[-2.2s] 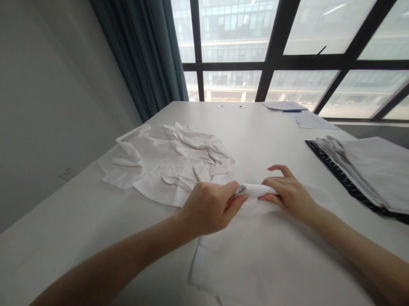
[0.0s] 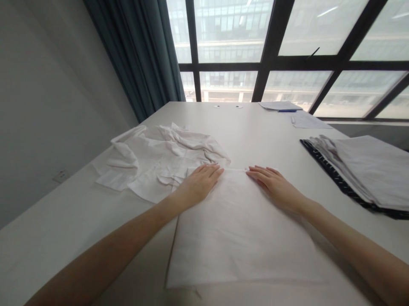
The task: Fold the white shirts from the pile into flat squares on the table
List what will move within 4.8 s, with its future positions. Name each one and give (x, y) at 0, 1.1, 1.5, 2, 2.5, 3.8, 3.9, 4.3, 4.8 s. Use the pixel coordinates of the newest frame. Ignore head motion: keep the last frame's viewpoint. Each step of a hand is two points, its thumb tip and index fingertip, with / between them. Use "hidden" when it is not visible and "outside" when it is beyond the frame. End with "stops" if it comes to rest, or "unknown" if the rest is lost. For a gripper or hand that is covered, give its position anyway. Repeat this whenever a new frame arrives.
folded white shirt: (240, 221) (239, 207) (237, 208) (236, 199) (234, 197) (234, 189) stops
left hand: (215, 180)/(222, 172) (211, 186)/(209, 165) (228, 208)/(225, 182) (227, 201)/(225, 175) (206, 211)/(212, 191) (197, 224)/(213, 215) (196, 220)/(210, 215) (196, 212)/(204, 221) (208, 236)/(226, 229)
right hand: (257, 180)/(246, 175) (257, 185)/(251, 169) (242, 199)/(231, 184) (242, 205)/(232, 185) (259, 204)/(250, 187) (269, 215)/(257, 208) (269, 215)/(258, 209) (271, 217)/(274, 232) (266, 228)/(252, 221)

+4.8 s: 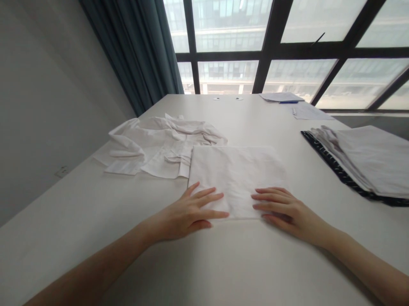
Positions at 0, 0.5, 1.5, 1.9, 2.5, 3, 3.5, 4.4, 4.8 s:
folded white shirt: (235, 180) (235, 180) (235, 180) (235, 180) (235, 180) (239, 180) (240, 190) (244, 196) (249, 212)
left hand: (209, 224)/(227, 217) (215, 228)/(232, 219) (212, 219)/(228, 216) (222, 235)/(238, 217) (206, 211)/(222, 205) (187, 202)/(202, 194) (190, 177)/(188, 173) (204, 153)/(214, 141) (213, 154)/(220, 142)
right hand: (266, 216)/(252, 210) (266, 219)/(255, 217) (277, 205)/(274, 208) (265, 210)/(251, 197) (285, 191)/(269, 180) (289, 190)/(273, 184) (287, 203)/(285, 212) (258, 170)/(248, 163) (247, 150)/(246, 150)

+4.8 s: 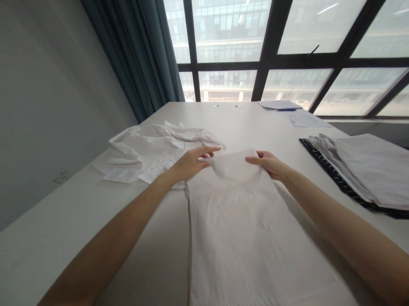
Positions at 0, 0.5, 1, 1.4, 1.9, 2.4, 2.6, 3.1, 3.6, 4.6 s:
folded white shirt: (246, 225) (242, 215) (243, 215) (243, 215) (243, 216) (236, 209) (231, 202) stops
left hand: (211, 163)/(218, 151) (197, 166)/(193, 156) (195, 164)/(191, 161) (198, 160)/(192, 162) (197, 162)/(189, 162) (196, 153)/(192, 150) (193, 151)/(195, 146) (213, 173)/(217, 161) unknown
right hand: (245, 159)/(244, 159) (253, 158)/(255, 151) (256, 160)/(255, 148) (254, 154)/(258, 153) (254, 152)/(260, 151) (256, 151)/(260, 145) (258, 152)/(257, 148) (239, 169)/(236, 158) (231, 249)/(214, 215) (252, 201)/(244, 184)

